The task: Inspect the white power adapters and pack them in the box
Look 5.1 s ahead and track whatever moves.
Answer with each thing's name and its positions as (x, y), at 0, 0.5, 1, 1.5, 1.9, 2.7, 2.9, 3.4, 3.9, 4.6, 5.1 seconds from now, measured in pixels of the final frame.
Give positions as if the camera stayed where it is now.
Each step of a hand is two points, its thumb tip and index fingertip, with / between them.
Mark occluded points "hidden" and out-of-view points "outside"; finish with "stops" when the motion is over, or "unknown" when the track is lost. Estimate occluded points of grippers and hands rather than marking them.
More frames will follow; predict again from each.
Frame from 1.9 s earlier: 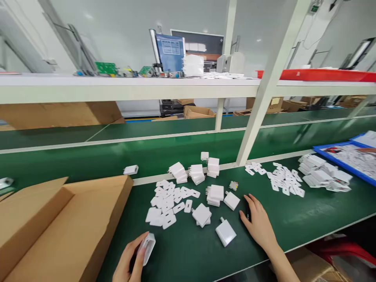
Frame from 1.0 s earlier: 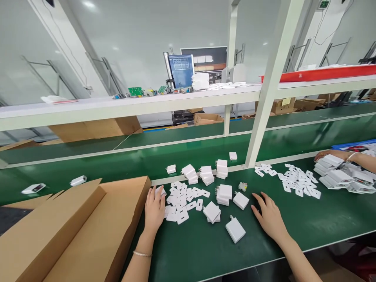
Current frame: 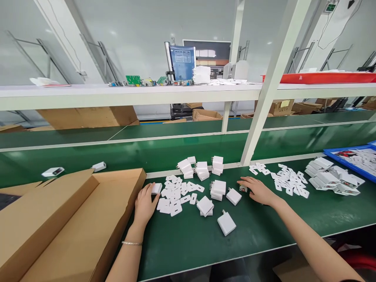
white power adapter shell: (156, 189) (157, 184) (151, 193) (151, 196) (156, 196) (152, 196) (151, 196) (144, 213) (158, 206) (154, 177) (160, 173)
white power adapter: (99, 166) (99, 166) (99, 166) (99, 166) (99, 166) (99, 166) (99, 166) (99, 166) (99, 166) (99, 166) (173, 137)
left hand: (156, 192)/(155, 184) (151, 187)/(157, 179) (151, 195)/(151, 187) (153, 193)/(152, 190) (160, 192)/(161, 190) (172, 184)/(167, 174) (156, 193)/(150, 186) (147, 214)/(143, 202) (163, 207)/(157, 200) (154, 174)/(156, 174) (159, 172)/(162, 171)
right hand: (252, 192)/(238, 182) (249, 190)/(245, 182) (246, 185)/(242, 175) (245, 189)/(247, 177) (241, 192)/(240, 180) (245, 192)/(245, 180) (243, 194)/(241, 182) (246, 194)/(244, 180) (244, 190)/(246, 187) (227, 147)/(220, 140) (213, 150)/(208, 147)

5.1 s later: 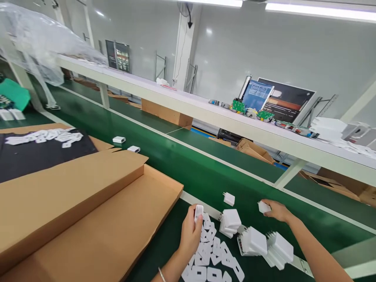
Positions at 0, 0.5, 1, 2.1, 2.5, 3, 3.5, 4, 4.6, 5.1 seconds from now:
white power adapter shell: (199, 212) (200, 216) (198, 217) outside outside outside outside outside outside outside
white power adapter: (264, 207) (243, 201) (303, 257) outside stops
white power adapter: (229, 199) (240, 206) (298, 264) outside stops
left hand: (200, 212)/(201, 210) (201, 216)/(201, 211) (198, 217)/(199, 212) outside/(234, 266) outside/(232, 270) outside outside outside outside outside
right hand: (265, 213)/(258, 204) (241, 207)/(243, 203) (292, 249)/(300, 249) outside outside outside outside outside outside outside

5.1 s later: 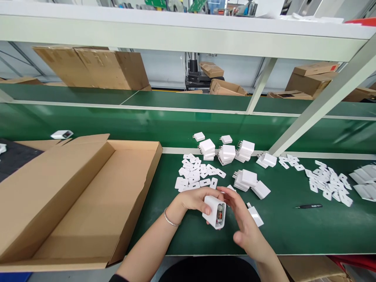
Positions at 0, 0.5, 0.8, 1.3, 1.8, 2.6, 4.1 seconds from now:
white power adapter shell: (214, 212) (231, 190) (230, 190) (213, 174) (210, 170) (208, 172) (207, 173)
small circuit board: (220, 214) (232, 196) (230, 197) (212, 173) (210, 170) (208, 172) (206, 173)
pile of white cover plates: (330, 183) (330, 183) (330, 183) (330, 183) (324, 186) (286, 184) (286, 183)
left hand: (210, 214)/(217, 209) (229, 203)/(232, 175) (232, 198)/(234, 176) (212, 174)/(219, 162) (207, 166)/(213, 162) (206, 166)/(212, 164) (205, 166)/(209, 165)
right hand: (230, 233)/(220, 188) (234, 193)/(233, 178) (232, 192)/(232, 179) (287, 169)/(285, 162) (310, 176)/(314, 174) (293, 161)/(295, 155) (298, 183)/(293, 180)

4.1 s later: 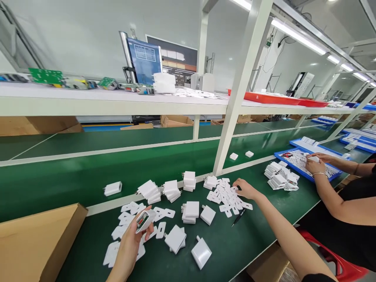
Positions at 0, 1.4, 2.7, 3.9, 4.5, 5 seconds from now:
white power adapter shell: (145, 220) (153, 229) (146, 217) (138, 214) (140, 229) outside
white slotted cover plate: (236, 189) (154, 230) (147, 218) (139, 214) (141, 231) outside
white power adapter: (113, 188) (113, 188) (187, 167) hidden (187, 174) (187, 174)
white power adapter: hidden outside outside (81, 208) (100, 203) (100, 203)
left hand: (138, 215)/(151, 208) (145, 223)/(166, 209) (146, 219)/(152, 202) (133, 218)/(144, 199) (135, 233)/(150, 208) outside/(171, 263)
right hand: (236, 190)/(233, 189) (153, 232)/(143, 233) (196, 164)/(190, 161) (116, 195)/(102, 199) (139, 223)/(145, 216) (168, 272)/(159, 270)

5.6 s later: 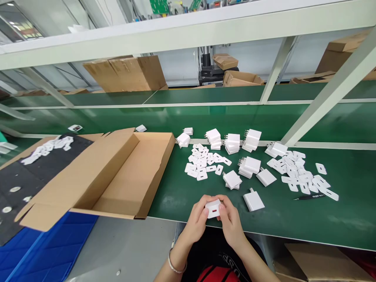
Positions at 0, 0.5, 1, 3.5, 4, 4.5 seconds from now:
white power adapter shell: (213, 208) (212, 208) (210, 202) (87, 209) stops
left hand: (208, 206)/(217, 201) (207, 204)/(217, 202) (204, 198)/(206, 186) (153, 195)/(151, 185) (188, 166)/(190, 160) (187, 152)/(192, 149)
right hand: (219, 202)/(213, 202) (214, 202)/(211, 202) (209, 210)/(211, 190) unknown

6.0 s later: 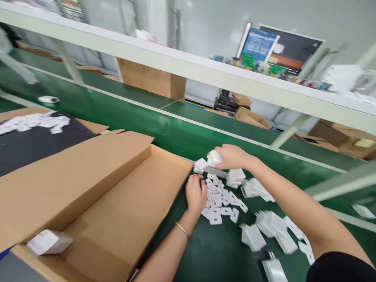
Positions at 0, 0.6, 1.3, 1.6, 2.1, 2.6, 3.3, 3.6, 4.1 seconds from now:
white power adapter: (216, 157) (226, 257) (231, 264) outside outside outside outside outside outside
white power adapter: (212, 162) (239, 268) stops
white slotted cover plate: hidden hidden (308, 254) (325, 263) outside outside stops
left hand: (201, 182)/(205, 180) (207, 190)/(212, 191) (222, 272)/(242, 251) outside/(262, 277) outside outside/(243, 280) outside outside outside
right hand: (218, 170)/(218, 161) (259, 266)/(258, 243) (304, 252)/(298, 245) (321, 264)/(315, 251) outside outside/(319, 273) outside outside outside

